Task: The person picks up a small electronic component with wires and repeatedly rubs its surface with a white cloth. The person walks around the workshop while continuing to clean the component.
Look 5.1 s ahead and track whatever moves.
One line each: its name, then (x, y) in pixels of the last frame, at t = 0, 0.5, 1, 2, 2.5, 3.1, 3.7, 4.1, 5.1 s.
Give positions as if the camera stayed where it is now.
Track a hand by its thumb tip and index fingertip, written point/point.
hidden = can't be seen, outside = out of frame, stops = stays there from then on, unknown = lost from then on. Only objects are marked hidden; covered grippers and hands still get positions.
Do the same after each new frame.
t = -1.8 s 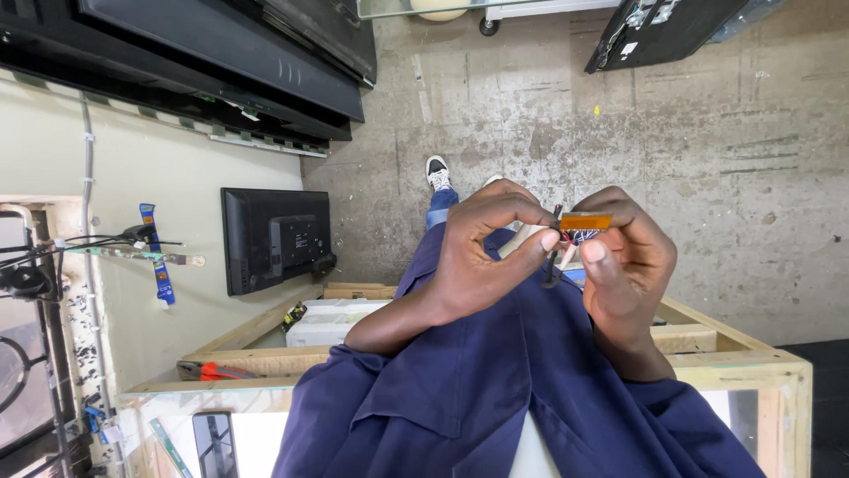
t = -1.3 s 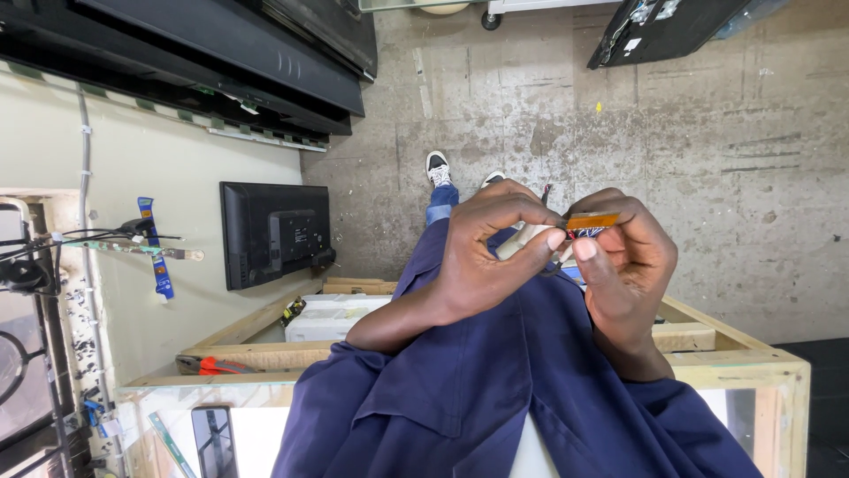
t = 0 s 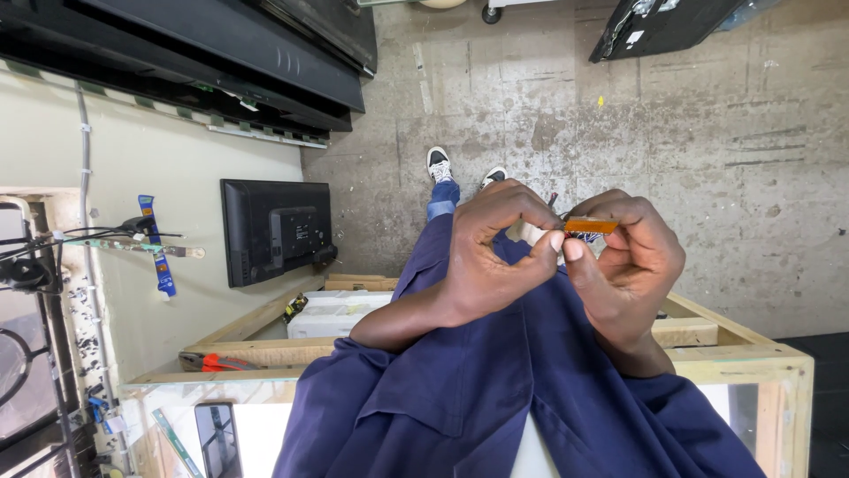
small orange electronic component with wires: (589, 227) (592, 229) (590, 229) (591, 228) (588, 227) (577, 230) (573, 239) (572, 240) (545, 203)
white cloth strip: (532, 235) (525, 235) (528, 232) (529, 232) (544, 247) (546, 266) (544, 269) (543, 273) (535, 228)
left hand: (564, 227)/(558, 237) (564, 234)/(560, 241) (560, 227)/(556, 239) (558, 226)/(564, 234) (544, 223)/(555, 240) (555, 237)/(551, 236) (556, 241)/(552, 239) (554, 238)/(546, 239) (535, 192)/(528, 208)
right hand: (563, 236)/(581, 225) (567, 235)/(582, 224) (566, 234)/(583, 229) (567, 231)/(585, 230) (565, 236)/(577, 229) (552, 238)/(569, 235) (550, 238)/(567, 241) (547, 237)/(567, 243) (528, 260)/(539, 238)

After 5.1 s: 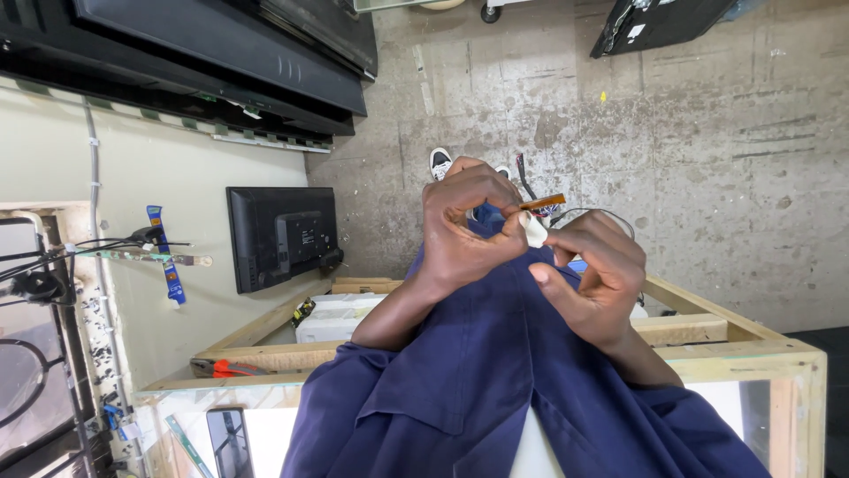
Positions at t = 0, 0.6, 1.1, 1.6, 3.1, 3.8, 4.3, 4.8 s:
white cloth strip: (533, 230) (546, 258) (549, 280) (616, 255) (616, 229) (617, 230) (609, 231) (609, 227)
left hand: (532, 194)/(526, 211) (525, 202)/(519, 212) (522, 220)/(515, 230) (517, 226)/(505, 235) stops
right hand: (528, 262)/(539, 239) (582, 279)/(565, 277) (570, 314)/(567, 281) (555, 278)/(677, 233) (564, 210)/(578, 204) (566, 210)/(577, 195) (544, 220)/(568, 209) (552, 213)/(568, 224)

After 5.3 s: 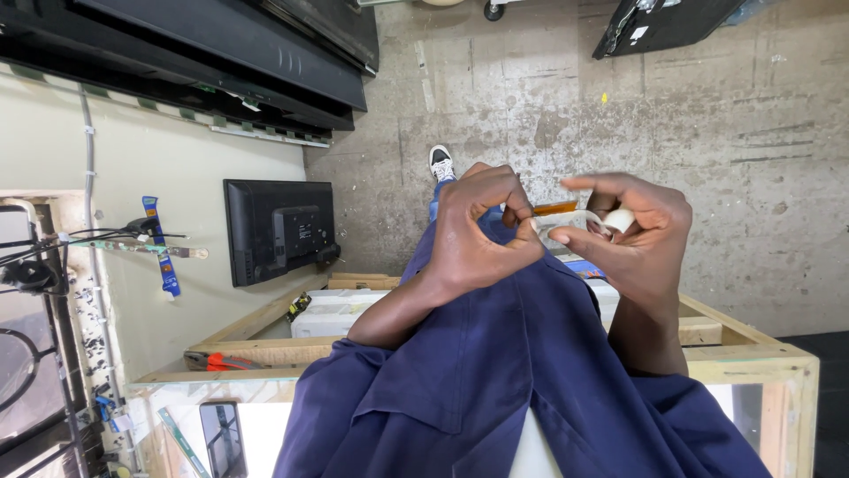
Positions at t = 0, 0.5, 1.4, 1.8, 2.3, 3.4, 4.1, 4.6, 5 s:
small orange electronic component with wires: (554, 208) (562, 220) (572, 217) (554, 206) (556, 211) (562, 207) (549, 203) stops
white cloth strip: (613, 222) (604, 230) (608, 229) (554, 219) (609, 233) (597, 234) (597, 224) (591, 216) (589, 223)
left hand: (524, 222)/(514, 229) (534, 224)/(528, 239) (552, 221)/(548, 219) (532, 207)/(524, 216) (537, 210)/(529, 216) (549, 216)/(559, 197) (534, 204)/(538, 194) (525, 202)/(525, 198) (526, 204)/(526, 200)
right hand: (549, 230)/(567, 181) (534, 231)/(551, 228) (546, 228)/(560, 222) (575, 212)/(575, 217) (562, 226)/(568, 227) (551, 227)/(554, 214) (571, 222)/(575, 209) (571, 218)/(572, 197) (554, 216)/(575, 197)

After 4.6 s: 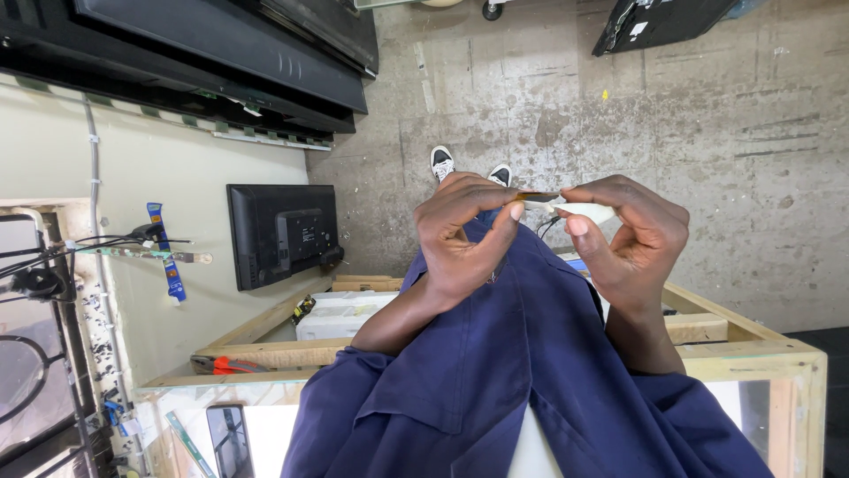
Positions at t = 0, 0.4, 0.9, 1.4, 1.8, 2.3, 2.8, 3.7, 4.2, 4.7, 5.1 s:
white cloth strip: (585, 212) (584, 220) (583, 223) (592, 212) (525, 230) (567, 207) (586, 213) (582, 220) (584, 224) (577, 226) (555, 218)
left hand: (519, 200)/(519, 196) (520, 202)/(520, 198) (511, 201)/(511, 210) (510, 200)/(509, 208) (516, 201)/(519, 197) (521, 203)/(524, 205) (518, 204)/(523, 203) (523, 207)/(521, 202) (521, 205)/(521, 196) (548, 220)/(537, 180) (545, 212)/(543, 182)
right hand: (565, 215)/(567, 194) (549, 213)/(569, 194) (587, 224)/(579, 216) (598, 208)/(625, 138) (563, 229)/(586, 148) (546, 203)/(551, 192) (552, 205)/(553, 201) (559, 220)/(563, 220) (561, 227)/(564, 227) (549, 221)/(547, 214) (546, 221)/(547, 213)

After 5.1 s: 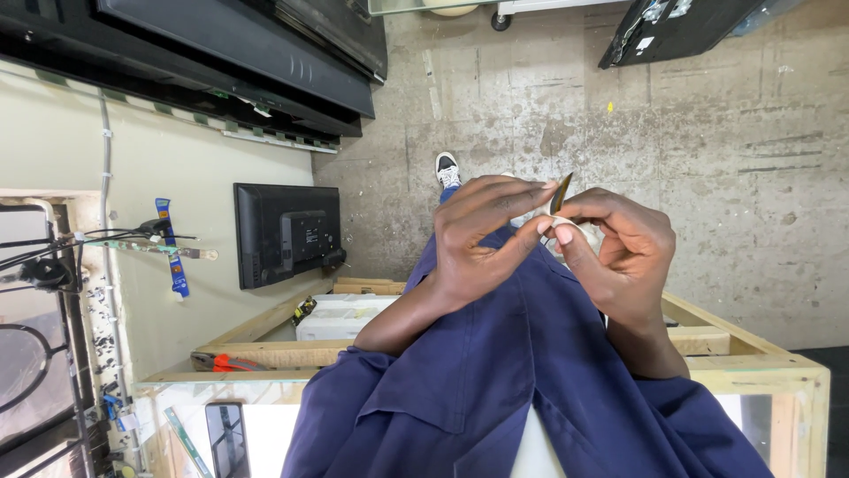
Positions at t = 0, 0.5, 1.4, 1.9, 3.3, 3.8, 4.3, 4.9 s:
small orange electronic component with wires: (560, 195) (558, 208) (551, 209) (536, 217) (539, 210) (523, 188) (559, 207) (572, 182)
white cloth strip: (564, 223) (582, 232) (555, 225) (572, 234) (570, 224) (565, 207) (609, 220) (622, 206)
left hand: (555, 217)/(553, 187) (542, 217)/(550, 197) (523, 218)/(571, 184) (515, 195)/(524, 192) (521, 225)/(551, 181) (501, 209)/(521, 169) (569, 219)/(568, 198) (581, 180)/(581, 184)
right hand: (554, 226)/(556, 218) (558, 226)/(564, 217) (563, 228)/(560, 219) (567, 233)/(567, 227) (535, 219)/(554, 215) (537, 204)/(546, 202) (586, 213)/(599, 211) (600, 197)/(609, 199)

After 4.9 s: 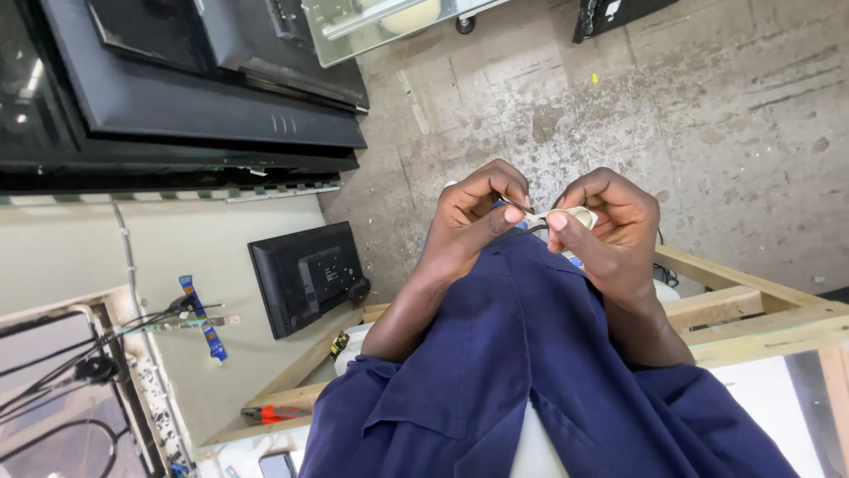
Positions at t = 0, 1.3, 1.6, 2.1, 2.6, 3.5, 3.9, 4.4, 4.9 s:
small orange electronic component with wires: (520, 207) outside outside outside hidden hidden hidden hidden hidden
white cloth strip: (576, 218) outside outside hidden hidden hidden hidden hidden hidden
left hand: (522, 208)/(526, 208) outside outside outside unknown
right hand: (551, 214)/(564, 212) outside outside unknown

